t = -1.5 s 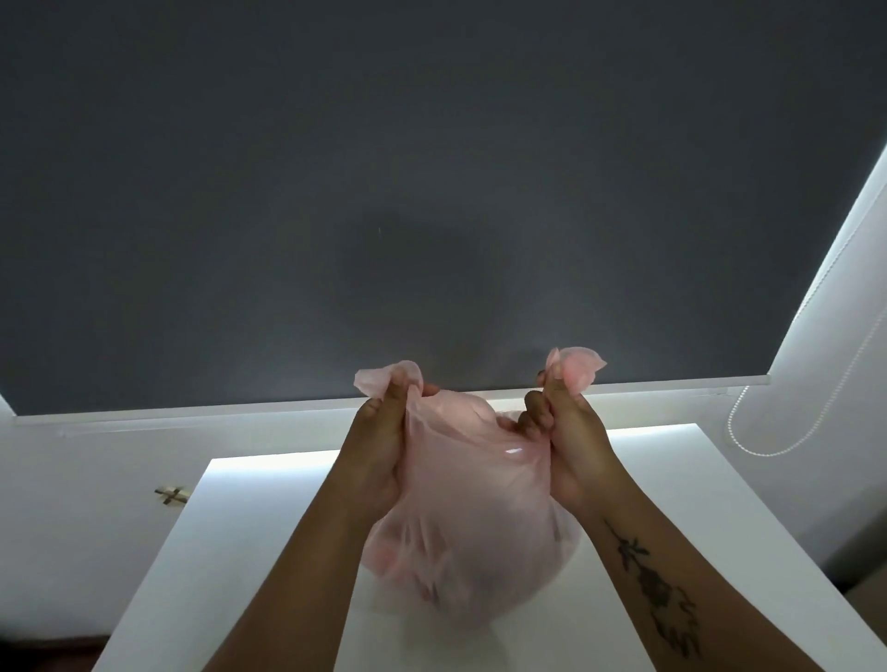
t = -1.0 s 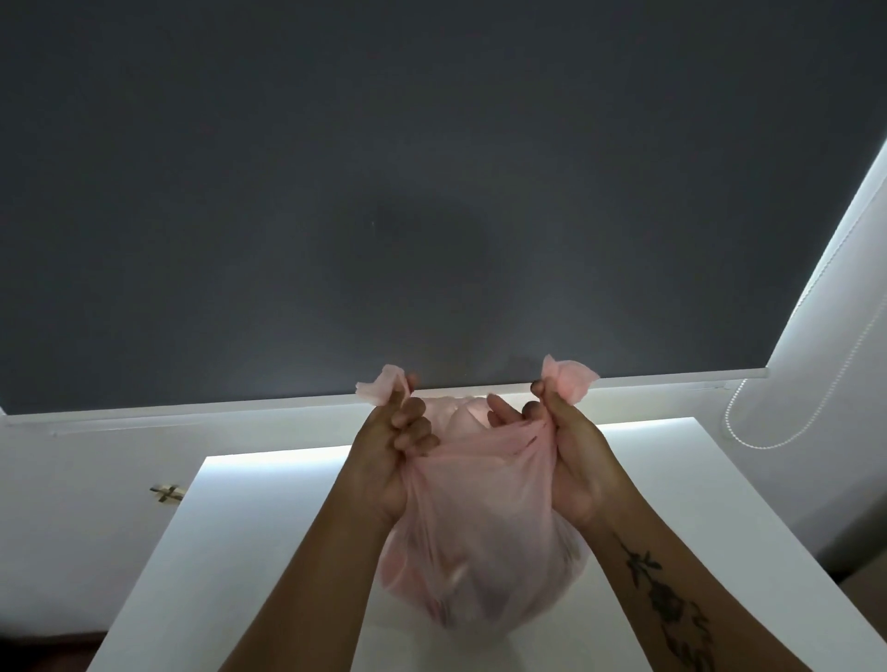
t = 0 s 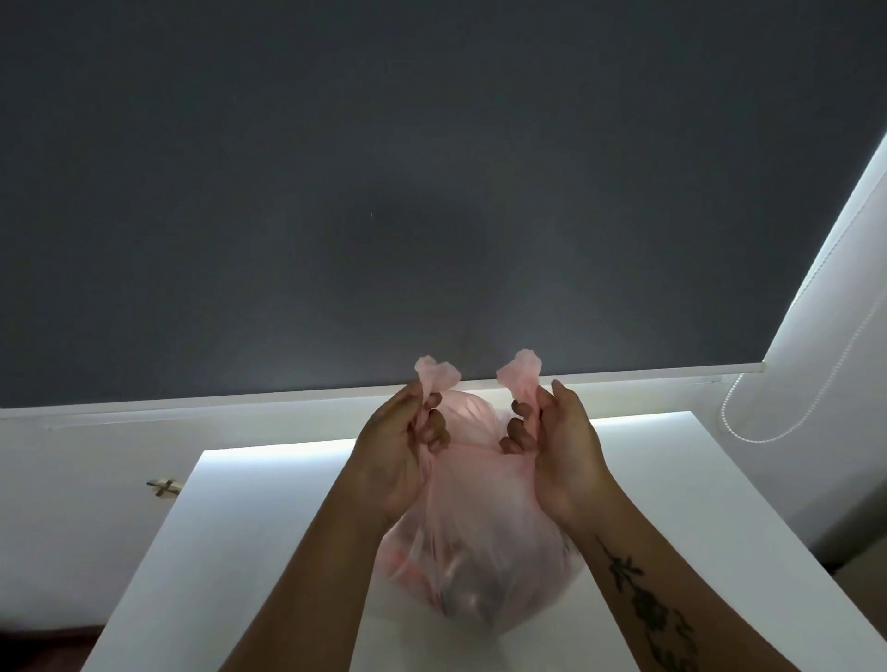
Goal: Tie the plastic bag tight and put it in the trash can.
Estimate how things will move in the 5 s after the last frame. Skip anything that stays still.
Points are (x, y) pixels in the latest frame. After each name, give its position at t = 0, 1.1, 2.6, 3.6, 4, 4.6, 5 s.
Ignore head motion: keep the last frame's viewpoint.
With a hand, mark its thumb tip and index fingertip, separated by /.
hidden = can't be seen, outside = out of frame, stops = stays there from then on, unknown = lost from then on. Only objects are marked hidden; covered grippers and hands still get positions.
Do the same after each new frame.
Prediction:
pink plastic bag of trash: (480, 515) (485, 506) (482, 502) (479, 497) (478, 494) (479, 501) (476, 501)
left hand: (421, 389)/(441, 393) (462, 378)/(461, 391) (460, 359)/(448, 381) (413, 365)/(432, 362) (432, 362)/(451, 386) (472, 372)/(471, 394) (456, 346)/(456, 377)
right hand: (540, 389)/(520, 403) (484, 378)/(470, 372) (504, 417)/(484, 406) (524, 394)/(509, 402) (527, 375)/(500, 380) (486, 393)/(492, 341) (483, 397)/(470, 409)

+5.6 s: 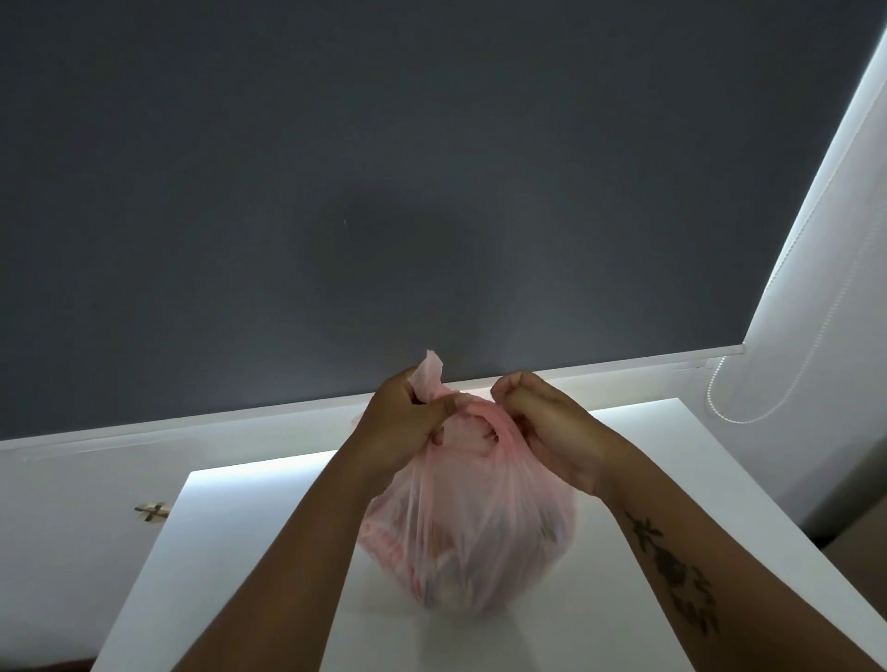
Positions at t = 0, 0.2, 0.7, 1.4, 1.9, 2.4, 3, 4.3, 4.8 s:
pink plastic bag of trash: (466, 506) (467, 508) (467, 496) (480, 457) (496, 530) (482, 531) (483, 521) outside outside
left hand: (473, 387)/(453, 389) (460, 378)/(447, 406) (412, 360)/(419, 405) (357, 386)/(371, 388) (452, 428)/(426, 430) (435, 442)/(417, 438) (422, 471)/(424, 444) outside outside
right hand: (492, 400)/(487, 393) (468, 432)/(481, 370) (495, 378)/(474, 380) (593, 367)/(574, 371) (445, 480)/(464, 411) (468, 483)/(495, 454) (485, 535)/(519, 485) outside outside

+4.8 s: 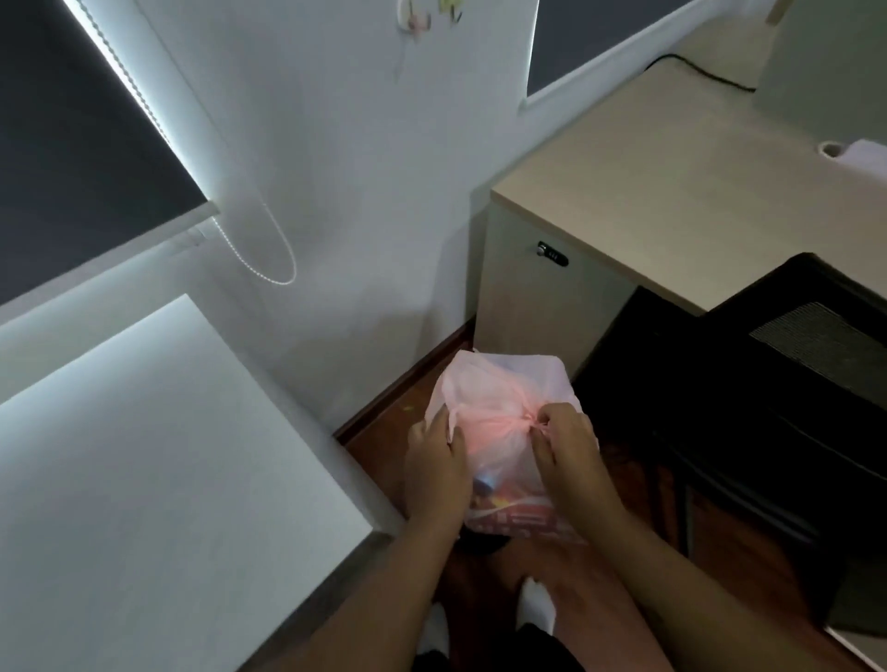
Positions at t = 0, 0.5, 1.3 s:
pink plastic bag of trash: (504, 443) (487, 494) (476, 478)
left hand: (452, 422)/(448, 405) (469, 476)/(460, 492) (461, 497)/(461, 483)
right hand: (537, 425)/(532, 419) (512, 479)/(508, 477) (497, 507)/(502, 484)

